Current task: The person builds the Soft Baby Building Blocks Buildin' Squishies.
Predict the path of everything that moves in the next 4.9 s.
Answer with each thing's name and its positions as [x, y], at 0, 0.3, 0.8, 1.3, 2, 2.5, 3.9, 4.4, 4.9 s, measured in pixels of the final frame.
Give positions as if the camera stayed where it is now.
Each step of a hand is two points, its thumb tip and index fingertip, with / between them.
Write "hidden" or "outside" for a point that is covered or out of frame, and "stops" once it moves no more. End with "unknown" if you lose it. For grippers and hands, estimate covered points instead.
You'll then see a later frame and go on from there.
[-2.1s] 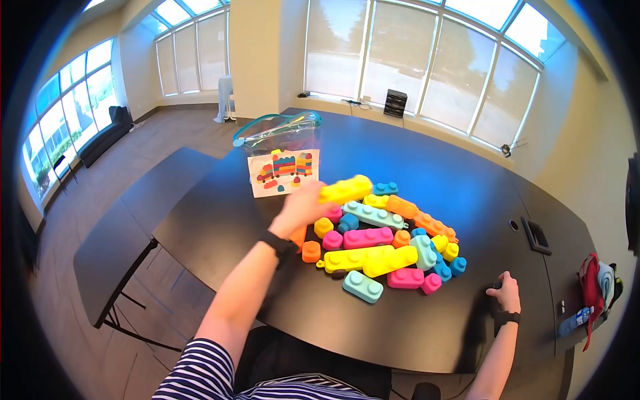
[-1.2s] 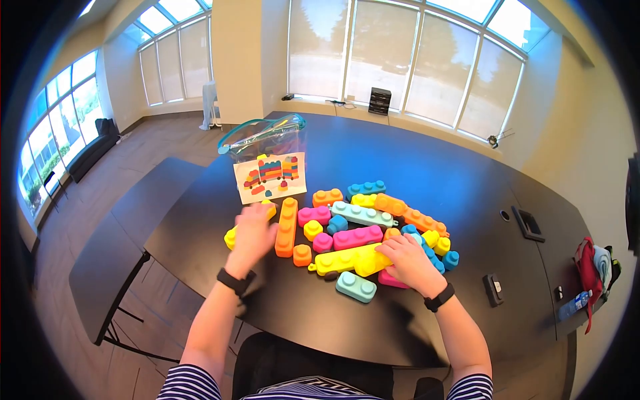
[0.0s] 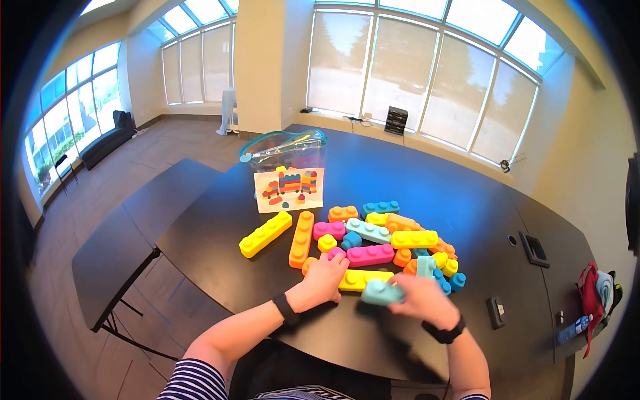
yellow wheeled base: [360, 280] [359, 300] [352, 303] [362, 305] [356, 304] [351, 307] [358, 306] stops
light blue two-stud block: [383, 293] [433, 234] [430, 225] [371, 222] [374, 238] stops
pink one-stud block: [337, 254] [337, 254] [337, 254] [337, 254] [336, 256] [333, 286] stops
pink three-stud block: [370, 255] [370, 255] [370, 255] [370, 255] [370, 255] [370, 255] [364, 257] [372, 265] [367, 293]
left hand: [335, 296]/[342, 266] [329, 313]/[338, 283] [319, 313]/[331, 287] [330, 315]/[345, 287] [315, 298]/[320, 284] [313, 295]/[316, 287] [330, 309]/[335, 282] stops
right hand: [391, 306]/[392, 283] [437, 244]/[439, 225] [437, 236]/[436, 218] [379, 231]/[378, 214] [335, 264]/[339, 246] [333, 298]/[334, 279] [376, 264]/[368, 246] [380, 278]/[382, 260] [374, 306]/[374, 288]

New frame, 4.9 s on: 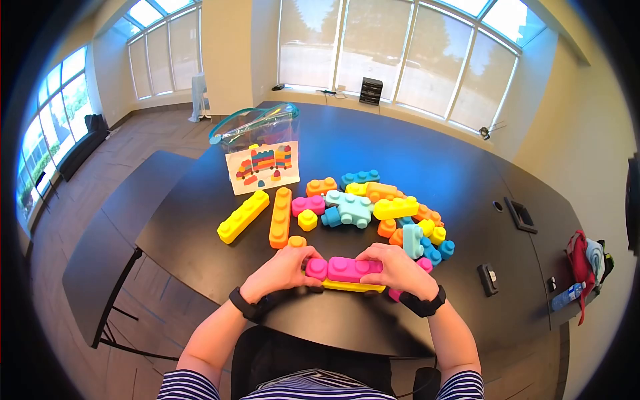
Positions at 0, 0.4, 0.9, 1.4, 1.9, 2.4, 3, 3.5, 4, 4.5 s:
light blue two-stud block: [354, 211] [354, 211] [354, 211] [354, 211] [354, 211] [354, 211] [354, 211] [354, 211] [349, 210] [365, 247]
yellow one-stud block: [307, 220] [307, 220] [307, 220] [307, 220] [307, 221] [327, 251] [336, 260] [333, 261] [324, 261] [325, 261]
left hand: [321, 285]/[317, 262] [320, 283]/[319, 260] [320, 281]/[319, 257] [310, 247]/[319, 222] [298, 229]/[315, 214] [326, 266]/[332, 242] [338, 277]/[345, 249] [334, 278]/[340, 252] [319, 279]/[322, 252] [320, 280]/[321, 253]
right hand: [363, 282]/[360, 262] [359, 285]/[360, 266] [358, 285]/[358, 265] [359, 285]/[358, 265] [359, 286]/[360, 265] [358, 284]/[357, 264] [356, 285]/[356, 263] [353, 284]/[352, 263] [352, 228]/[354, 208] [370, 249]/[366, 239]

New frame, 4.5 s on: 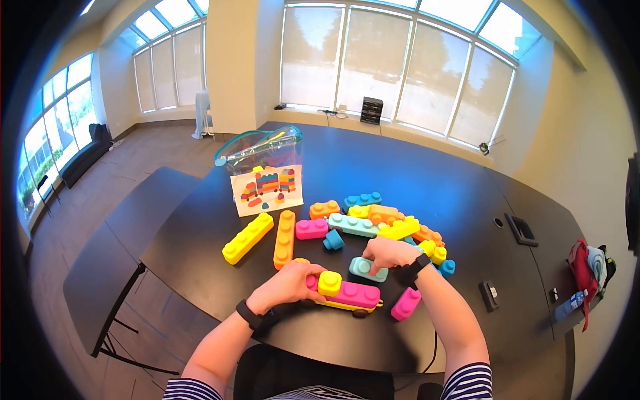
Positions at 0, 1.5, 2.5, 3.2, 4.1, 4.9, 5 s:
light blue two-stud block: [368, 269] [357, 289] [362, 289] [361, 297] hidden [364, 292] [364, 293]
orange one-stud block: [400, 260] [400, 260] [393, 263] [356, 279] stops
left hand: [324, 301]/[325, 275] [324, 302]/[324, 277] [312, 311]/[319, 277] [312, 311]/[318, 279] unknown
right hand: [373, 271]/[368, 261] [362, 302]/[354, 275] [395, 271]/[397, 249] [354, 292]/[356, 269] [353, 295]/[355, 271] [379, 251]/[387, 236] [380, 253]/[386, 238]

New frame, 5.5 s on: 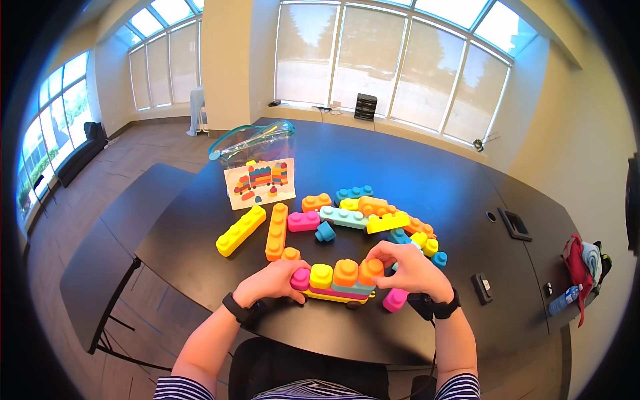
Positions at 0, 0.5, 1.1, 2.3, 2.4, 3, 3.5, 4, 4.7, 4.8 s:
long yellow four-stud block: [241, 230] [241, 230] [241, 230] [241, 230] [241, 230] [241, 230] [257, 246] [271, 247] [384, 198] [397, 214]
yellow wheeled base: [332, 298] [331, 298] [332, 299] [313, 301] [308, 302] [280, 306] [254, 300] [242, 211] [297, 210] [298, 210]
light blue two-stud block: [352, 288] [351, 289] [350, 289] [326, 295] [321, 295] [291, 298] [260, 290] [250, 192] [309, 195] [309, 194]
pink one-stud block: [300, 279] [301, 279] [301, 279] [277, 283] [272, 284] [243, 288] [212, 280] hidden hidden hidden
pink three-stud block: [338, 294] [338, 294] [338, 294] hidden hidden hidden [253, 295] [244, 203] [303, 203] [303, 203]
yellow one-stud block: [321, 276] [321, 276] [320, 277] [291, 282] [285, 281] [255, 285] [223, 276] [221, 193] [286, 193] [286, 193]
orange one-stud block: [346, 272] [346, 272] [344, 272] [315, 278] [310, 277] [278, 280] [242, 270] [236, 176] [301, 181] [301, 181]
orange one-stud block: [371, 271] [369, 275] [368, 276] [341, 280] [335, 278] [304, 282] [270, 272] [256, 172] [317, 179] [317, 179]
long orange four-stud block: [276, 231] [276, 231] [276, 231] [276, 231] [276, 231] [276, 231] [282, 238] [303, 241] stops
dark blue one-stud block: [324, 232] [324, 232] [324, 232] [330, 237] [337, 244] [371, 305] stops
pink two-stud block: [303, 221] [303, 221] [303, 221] [304, 228] [309, 237] [330, 258] stops
orange two-stud block: [316, 202] [316, 202] [316, 202] [309, 214] [315, 223] [337, 234] stops
left hand: [304, 303]/[309, 271] [304, 303]/[309, 270] [308, 301]/[308, 272] [289, 305]/[287, 277] [283, 306]/[282, 278] [257, 308]/[253, 283] [232, 302]/[228, 276] [228, 218]/[220, 198] [287, 217]/[279, 197] [286, 217]/[279, 190]
right hand: [373, 279]/[371, 261] [369, 283]/[369, 267] [368, 286]/[365, 265] [320, 240]/[307, 223] [326, 244]/[312, 231] [269, 232]/[236, 219] [267, 237]/[261, 232] [290, 245]/[276, 234] [395, 200]/[378, 191] [408, 211]/[391, 208]

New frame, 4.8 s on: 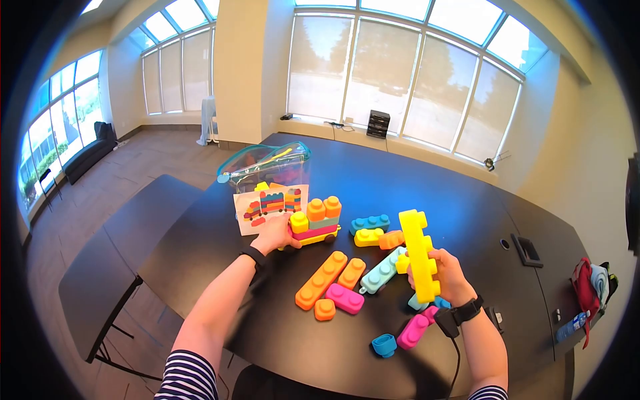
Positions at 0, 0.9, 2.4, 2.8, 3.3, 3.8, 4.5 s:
long yellow four-stud block: [419, 255] [413, 285] [429, 289] stops
orange one-stud block: [324, 309] [339, 315] [334, 304] stops
long orange four-stud block: [321, 280] [332, 277] [332, 277] [332, 277] [332, 277] [321, 268] [347, 337]
light blue wheeled base: [382, 271] [382, 271] [391, 255] [346, 328] [340, 337] [339, 339] [342, 350]
dark blue one-stud block: [384, 345] [384, 345] [396, 319] [398, 312] stops
left hand: [299, 247]/[291, 217] [331, 310]/[325, 293] [390, 268]/[375, 254] [324, 340]/[338, 316] [330, 325]/[329, 305] [308, 287]/[302, 265] [309, 340]/[331, 318]
right hand: [430, 252]/[412, 247] [425, 281]/[404, 273] [396, 328]/[390, 313] [393, 321]/[391, 302] [365, 356]/[364, 324] [363, 362]/[362, 332] [370, 355]/[370, 328]

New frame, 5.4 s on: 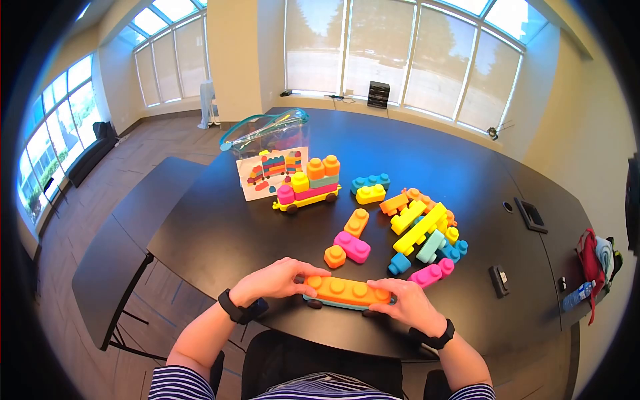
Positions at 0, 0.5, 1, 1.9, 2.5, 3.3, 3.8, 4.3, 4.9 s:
long yellow four-stud block: [420, 229] [420, 229] [420, 229] [420, 229] [420, 229] [420, 229] [417, 235] [413, 193] [384, 210]
orange one-stud block: [335, 256] [336, 255] [353, 231] stops
long orange four-stud block: [347, 291] [347, 291] [347, 291] [340, 293] [341, 289] [349, 280] stops
dark blue one-stud block: [399, 264] [399, 264] [399, 264] [323, 272] [323, 273] [312, 269] stops
pink two-stud block: [352, 247] [352, 247] [365, 219] stops
orange two-stud block: [356, 223] [356, 223] [362, 198] stops
left hand: [317, 297]/[329, 274] [332, 270]/[326, 233] [356, 241]/[348, 215] [315, 298]/[319, 273] [322, 293]/[323, 269] [318, 283]/[315, 262] stops
right hand: [370, 310]/[370, 283] [371, 269]/[364, 255] [407, 245]/[395, 231] [321, 284]/[322, 258] [323, 285]/[324, 263] [376, 297]/[376, 271] [422, 235]/[406, 227] [413, 185]/[422, 178] [411, 216]/[397, 209]

